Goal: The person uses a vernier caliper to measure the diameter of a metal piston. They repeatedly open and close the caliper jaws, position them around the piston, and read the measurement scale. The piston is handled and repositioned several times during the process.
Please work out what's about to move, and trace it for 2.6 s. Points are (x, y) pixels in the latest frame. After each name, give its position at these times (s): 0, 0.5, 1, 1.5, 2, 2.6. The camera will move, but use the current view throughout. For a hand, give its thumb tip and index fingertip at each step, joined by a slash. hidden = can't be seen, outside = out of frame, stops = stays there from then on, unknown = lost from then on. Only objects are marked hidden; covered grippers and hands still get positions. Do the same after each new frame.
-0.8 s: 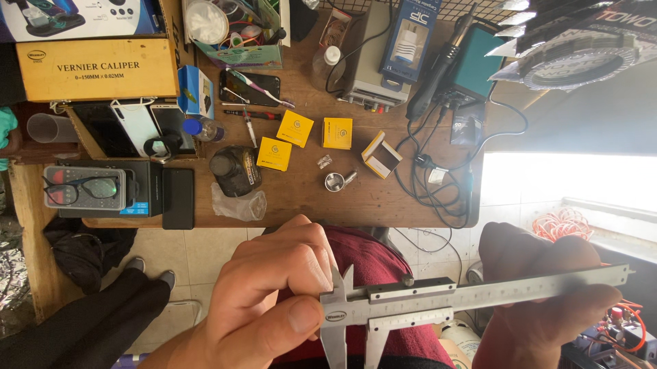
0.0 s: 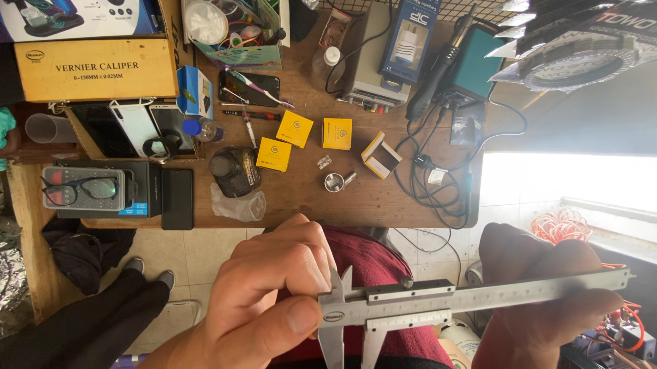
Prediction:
right hand: (546, 261)/(527, 266) (597, 291)/(547, 305) (547, 256)/(518, 274) (543, 259)/(517, 273) (595, 305)/(547, 291) (594, 305)/(542, 296)

